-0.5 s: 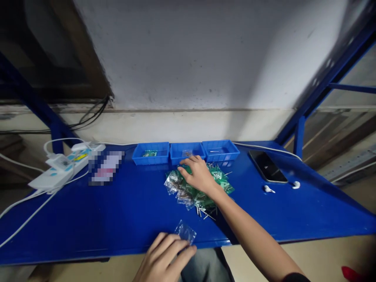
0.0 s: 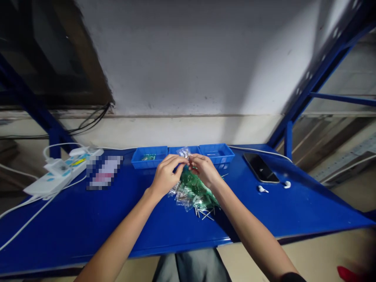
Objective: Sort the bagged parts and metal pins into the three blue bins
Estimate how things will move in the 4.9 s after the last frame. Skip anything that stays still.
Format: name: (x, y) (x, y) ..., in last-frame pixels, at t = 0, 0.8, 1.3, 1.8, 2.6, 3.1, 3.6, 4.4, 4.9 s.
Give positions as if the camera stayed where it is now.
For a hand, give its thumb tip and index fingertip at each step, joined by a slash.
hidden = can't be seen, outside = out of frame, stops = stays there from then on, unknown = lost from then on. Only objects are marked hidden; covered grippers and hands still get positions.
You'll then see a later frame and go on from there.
small clear plastic parts bag: hidden hidden (170, 189) (176, 167) (178, 165) hidden hidden hidden hidden
small clear bag with brown part: hidden hidden hidden hidden hidden (172, 190) (153, 166) (174, 166) (187, 157)
left hand: (183, 164)/(188, 162) (179, 170)/(182, 165) (172, 182)/(173, 178) (172, 168)/(171, 168) (173, 166)/(176, 166) (167, 189)/(164, 181) (155, 166)/(154, 164) (169, 162)/(171, 166) (172, 175)/(173, 170)
right hand: (188, 157)/(187, 160) (191, 156)/(189, 158) (188, 161)/(187, 154) (182, 161)/(180, 165) (181, 164)/(178, 166) (200, 150)/(199, 141) (178, 165)/(177, 167) (181, 169)/(176, 169) (193, 156)/(190, 154)

